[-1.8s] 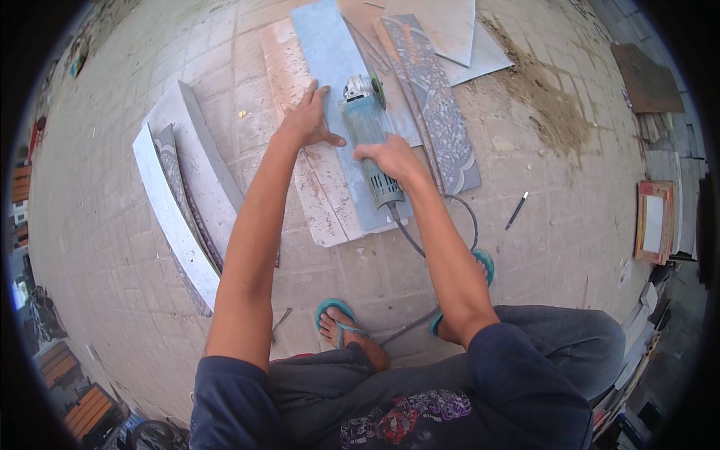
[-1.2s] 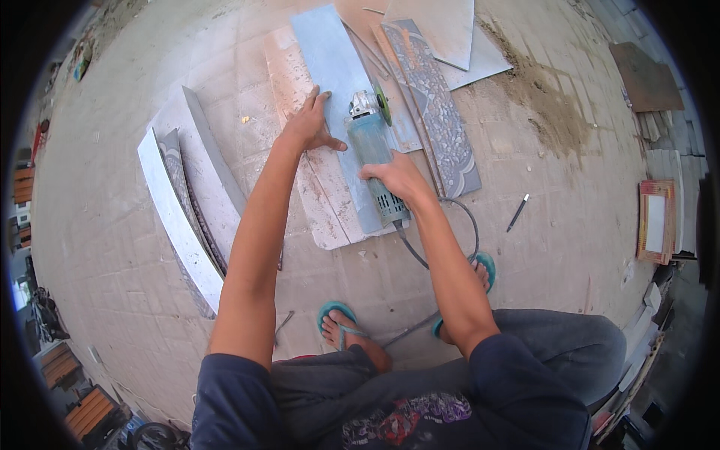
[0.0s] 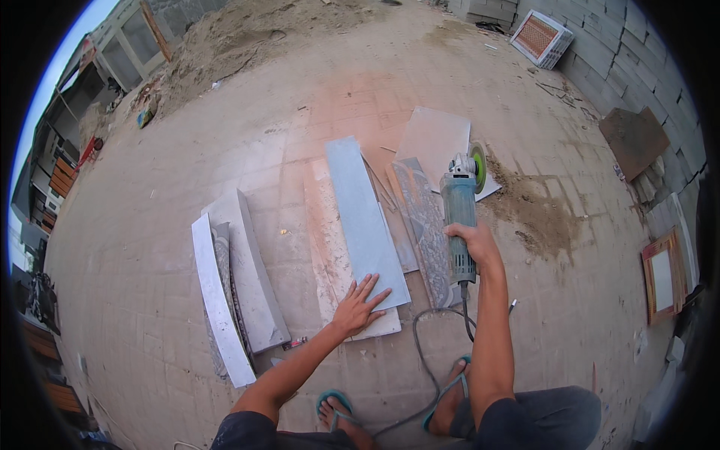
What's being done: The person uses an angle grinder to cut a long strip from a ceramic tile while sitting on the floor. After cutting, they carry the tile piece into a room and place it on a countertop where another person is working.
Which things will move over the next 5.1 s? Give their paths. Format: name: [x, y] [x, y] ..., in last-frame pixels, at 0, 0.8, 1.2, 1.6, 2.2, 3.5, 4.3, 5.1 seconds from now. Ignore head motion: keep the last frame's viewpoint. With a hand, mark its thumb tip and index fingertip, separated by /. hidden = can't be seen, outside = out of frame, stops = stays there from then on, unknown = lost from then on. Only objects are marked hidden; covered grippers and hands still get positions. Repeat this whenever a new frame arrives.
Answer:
teal angle grinder: [460, 214] [452, 223] [463, 223] [461, 223] [436, 224] [365, 216] [366, 220] [368, 221]
long light blue tile: [366, 223] [362, 187] [356, 190] [355, 194] [358, 197] [347, 179] [348, 180] [348, 186]
left hand: [385, 312]/[390, 288] [397, 237]/[360, 231] [383, 241]/[347, 232] [390, 243]/[356, 239] [372, 273]/[364, 247] stops
right hand: [449, 230]/[451, 225] [440, 238]/[443, 232] [451, 238]/[454, 233] [448, 236]/[450, 230] [423, 241]/[426, 237] [355, 227]/[364, 226] [356, 230]/[364, 235] [355, 225]/[362, 233]

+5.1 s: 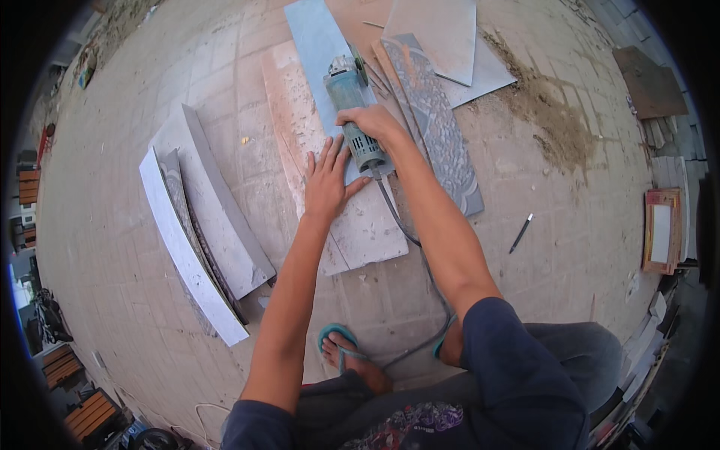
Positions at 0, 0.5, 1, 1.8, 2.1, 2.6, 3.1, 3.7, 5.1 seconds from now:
teal angle grinder: [354, 112] [356, 122] [361, 130] [356, 117] [358, 124] [364, 138] [369, 152] [374, 169] [388, 207]
long light blue tile: [324, 70] [325, 74] [325, 72] hidden hidden [328, 73] [330, 80] [334, 83] [344, 95]
left hand: [366, 179]/[344, 146] [360, 180]/[342, 146] [353, 171]/[341, 136] unknown
right hand: [338, 119]/[348, 128] [345, 132]/[352, 136] [350, 143]/[357, 148] [341, 126]/[351, 134] [344, 135]/[356, 142] [351, 151]/[358, 155] [356, 170]/[366, 166] [364, 190]/[374, 183] [377, 233]/[384, 222]

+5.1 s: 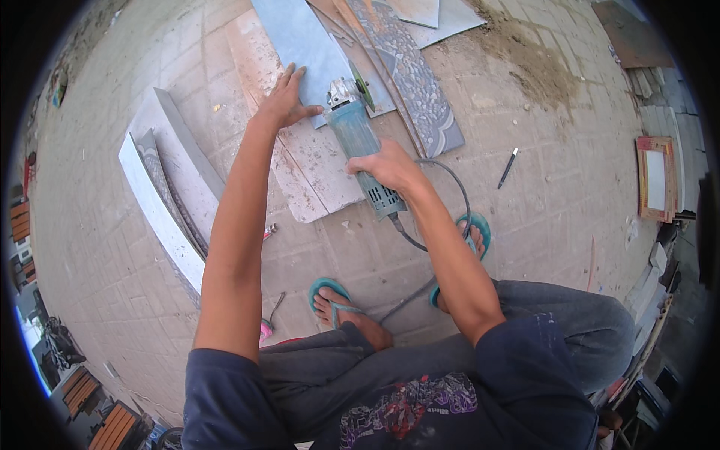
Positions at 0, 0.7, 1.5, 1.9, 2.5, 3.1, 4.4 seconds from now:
teal angle grinder: [360, 143] [359, 145] [333, 86] [325, 71] [343, 99] [353, 128] [348, 121]
long light blue tile: [308, 47] [307, 47] [289, 37] [286, 35] [296, 35] [302, 41] [293, 37]
right hand: [351, 169]/[359, 160] [352, 172]/[360, 161] [325, 104]/[334, 103] [314, 84]/[326, 90] [330, 118]/[344, 113] [344, 152]/[353, 141] [340, 144]/[350, 135]

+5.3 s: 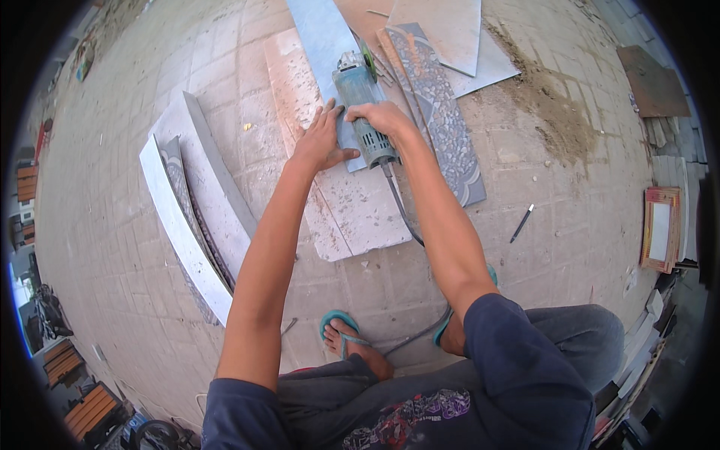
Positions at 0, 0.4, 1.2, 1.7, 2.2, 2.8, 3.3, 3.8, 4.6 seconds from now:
teal angle grinder: [363, 109] [364, 115] [378, 151] [388, 179] [394, 192] [384, 168] [368, 116] [367, 121] [382, 163]
long light blue tile: [327, 56] [327, 56] [333, 65] [340, 74] [343, 75] [334, 70] [331, 61] [329, 62] [337, 70]
right hand: [348, 118]/[358, 125] [351, 126]/[362, 134] [367, 173]/[378, 167] [378, 202]/[384, 192] [383, 220]/[389, 209] [374, 190]/[380, 180] [355, 129]/[365, 136] [355, 133]/[365, 139] [373, 187]/[380, 177]

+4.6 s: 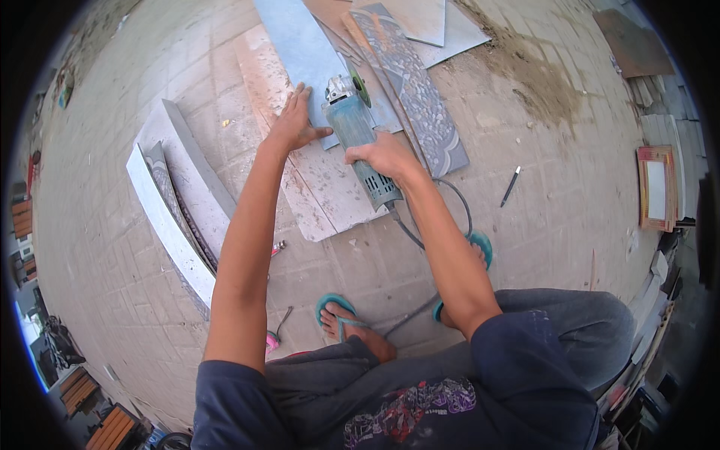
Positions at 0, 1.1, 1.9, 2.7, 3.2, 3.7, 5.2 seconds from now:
teal angle grinder: [358, 137] [369, 165] [339, 98] [337, 96] [339, 103] [345, 113] [353, 124]
right hand: [349, 160]/[358, 153] [363, 192]/[370, 182] [328, 111]/[340, 118] [323, 106]/[336, 114] [329, 115]/[337, 119] [334, 129]/[344, 130] [342, 143]/[349, 139]

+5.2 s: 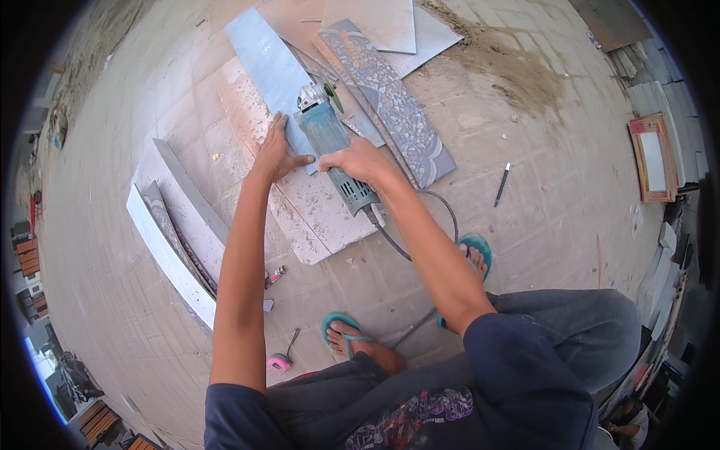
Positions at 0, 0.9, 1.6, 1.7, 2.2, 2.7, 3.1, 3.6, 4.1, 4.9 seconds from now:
teal angle grinder: [332, 146] [314, 126] [327, 145] [328, 147] [335, 158] [340, 166] [341, 169] [345, 174] [345, 177] [397, 105]
right hand: [323, 167]/[331, 161] [304, 140]/[320, 144] [318, 162]/[331, 162] [320, 163]/[334, 164] [328, 175]/[338, 171] [333, 184]/[341, 179] [335, 189]/[342, 182] [338, 194]/[343, 184] [339, 199]/[344, 189] [389, 123]/[393, 123]

